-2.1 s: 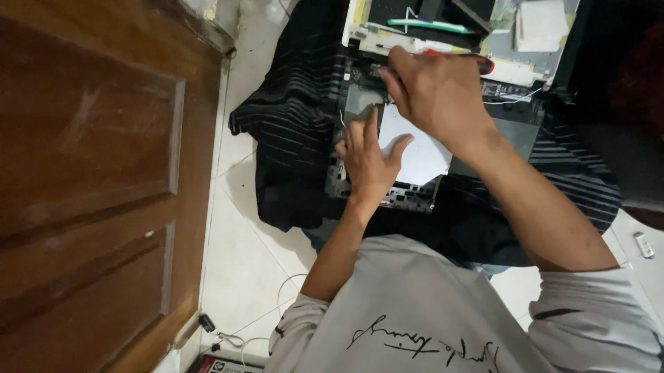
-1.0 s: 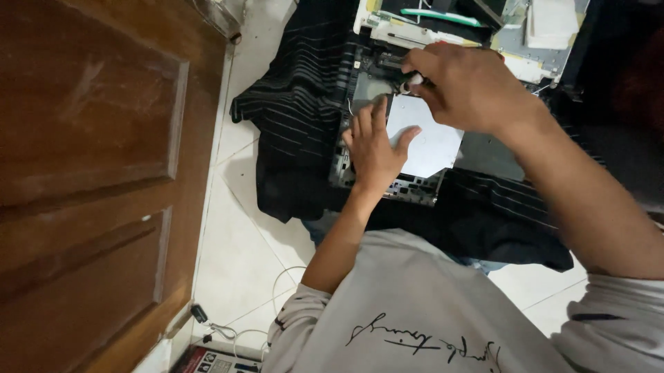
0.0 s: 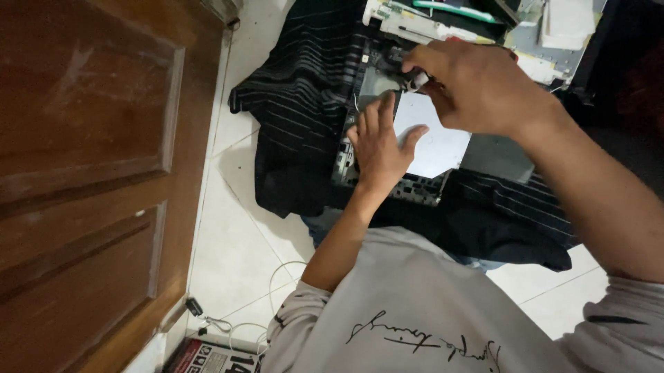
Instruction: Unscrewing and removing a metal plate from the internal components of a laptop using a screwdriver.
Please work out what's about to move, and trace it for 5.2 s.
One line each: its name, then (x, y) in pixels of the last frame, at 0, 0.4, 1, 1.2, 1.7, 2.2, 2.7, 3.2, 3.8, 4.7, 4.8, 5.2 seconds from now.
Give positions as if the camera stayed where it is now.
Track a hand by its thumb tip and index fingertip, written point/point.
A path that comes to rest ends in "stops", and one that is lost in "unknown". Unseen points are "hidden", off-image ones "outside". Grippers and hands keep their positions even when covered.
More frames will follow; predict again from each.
black and white precision screwdriver: (420, 80) (426, 75) (423, 86) (417, 82) (427, 78) (425, 79) (423, 83) (421, 85) (413, 87) (406, 88) (416, 88) (414, 86)
right hand: (432, 89)/(407, 65) (413, 95)/(421, 55) (405, 104)/(420, 67) (412, 81)/(433, 73) (420, 77)/(437, 64) (419, 77)/(432, 63) (413, 85)/(437, 81) (418, 105)/(408, 63) (423, 114)/(398, 59) (418, 115)/(391, 68) (395, 89)/(400, 52) (423, 93)/(401, 62)

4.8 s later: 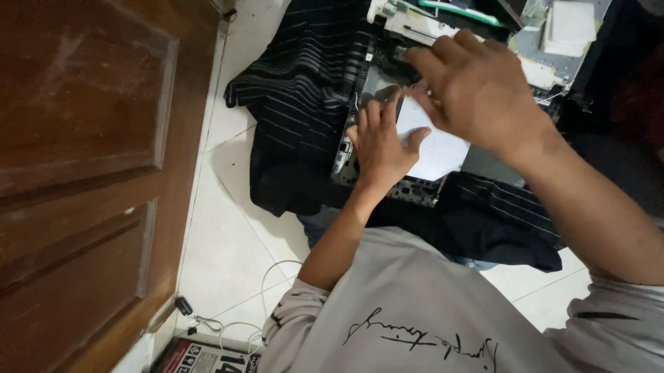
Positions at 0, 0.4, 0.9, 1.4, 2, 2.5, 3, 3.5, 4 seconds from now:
black and white precision screwdriver: (425, 91) (422, 88) (430, 85) (427, 89) (497, 87) (566, 172) (565, 185) (573, 192) (558, 206)
left hand: (429, 128)/(398, 91) (429, 128)/(398, 93) (427, 128)/(398, 91) (428, 127)/(398, 91) (428, 130)/(399, 91) (431, 133)/(406, 94) (521, 167)/(523, 153) (522, 154)/(518, 156) (483, 137)/(479, 138)
right hand: (404, 91)/(411, 54) (432, 96)/(411, 63) (415, 86)/(429, 61) (415, 104)/(418, 62) (492, 98)/(504, 59) (568, 171)/(584, 169) (565, 187)/(581, 179) (574, 194)/(587, 186) (561, 206)/(572, 201)

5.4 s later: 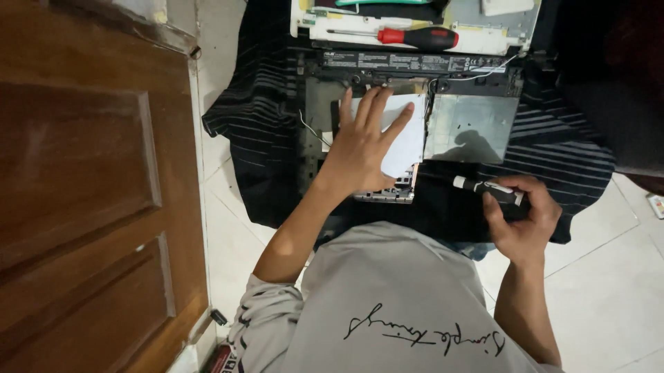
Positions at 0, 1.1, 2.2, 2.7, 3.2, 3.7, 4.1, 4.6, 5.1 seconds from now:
black and white precision screwdriver: (486, 188) (482, 182) (448, 159) (443, 158) (412, 152) (421, 154) (421, 158) (422, 164) (427, 155)
left hand: (392, 183)/(411, 107) (381, 170)/(409, 95) (406, 145)/(415, 117) (405, 145)/(415, 117) (405, 145)/(417, 116) (402, 164)/(417, 116) (375, 170)/(418, 114) (374, 157)/(418, 112) (374, 156)/(419, 111)
right hand: (492, 191)/(503, 184) (486, 185)/(497, 176) (446, 159)/(458, 154) (442, 161)/(454, 154) (415, 155)/(428, 164) (428, 157)/(434, 155) (426, 160)/(437, 161) (424, 162)/(430, 168) (429, 158)/(435, 148)

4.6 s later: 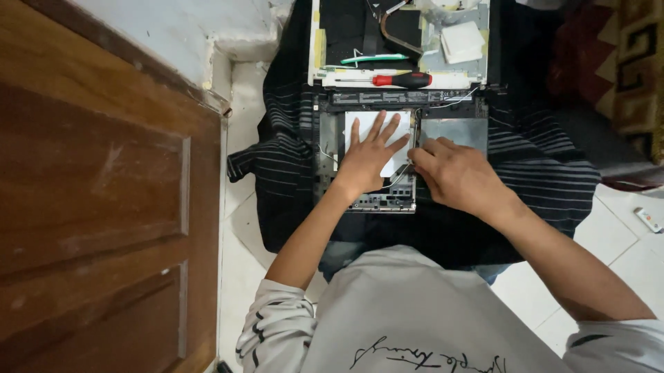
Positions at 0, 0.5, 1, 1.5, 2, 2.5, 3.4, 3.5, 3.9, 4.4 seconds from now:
black and white precision screwdriver: (413, 162) (416, 159) (424, 153) (428, 150) (426, 152) (433, 156) stops
left hand: (375, 178)/(407, 138) (375, 178)/(408, 137) (373, 177)/(406, 135) (367, 170)/(406, 138) (368, 168)/(406, 136) (372, 171)/(407, 135) (372, 170)/(409, 135) (371, 164)/(408, 135) stops
right hand: (414, 161)/(420, 165) (419, 162)/(422, 153) (439, 167)/(417, 142) (447, 156)/(421, 141) (424, 155)/(432, 143) (426, 169)/(438, 139) (429, 159)/(436, 146) (444, 165)/(429, 146) (424, 163)/(439, 144) (428, 170)/(432, 143)

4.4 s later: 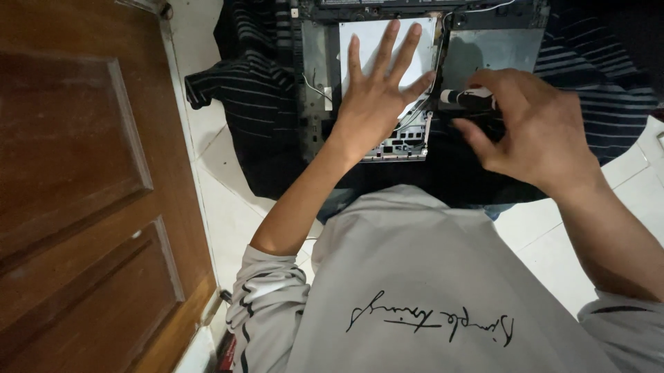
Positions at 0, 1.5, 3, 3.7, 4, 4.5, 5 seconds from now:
black and white precision screwdriver: (470, 98) (470, 95) (568, 91) (590, 97) (507, 139) (425, 151) (424, 151)
left hand: (377, 92)/(445, 64) (373, 94)/(444, 64) (504, 81)/(504, 80) (430, 59)/(426, 44) (368, 86)/(351, 57) (382, 100)/(341, 66) (389, 96)/(345, 66)
right hand: (459, 120)/(473, 81) (454, 105)/(481, 64) (580, 83)/(584, 80) (603, 95)/(608, 90) (513, 106)/(514, 111) (426, 121)/(439, 74) (428, 119)/(439, 76)

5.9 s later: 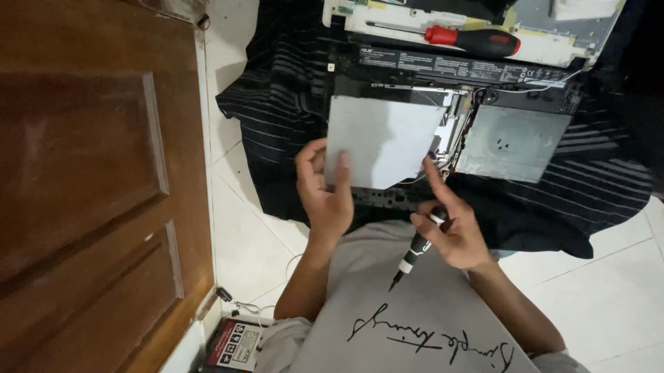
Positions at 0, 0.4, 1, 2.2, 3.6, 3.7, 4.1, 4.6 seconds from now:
black and white precision screwdriver: (420, 245) (452, 212) (486, 58) (469, 47) stops
silver-white metal cover plate: (382, 142) (357, 174) (341, 206) (419, 161) (411, 127) stops
left hand: (345, 159)/(324, 139) (322, 182)/(311, 166) (306, 215)/(298, 195) (390, 182)/(368, 149) (399, 146)/(362, 115) (400, 144)/(362, 115) (397, 143)/(365, 117) (393, 143)/(363, 116)
right hand: (415, 219)/(426, 165) (461, 194)/(457, 175) (491, 68)/(501, 54) (432, 176)/(475, 134) (419, 154)/(458, 118) (419, 157)/(459, 120) (414, 163)/(457, 122) (414, 163)/(453, 119)

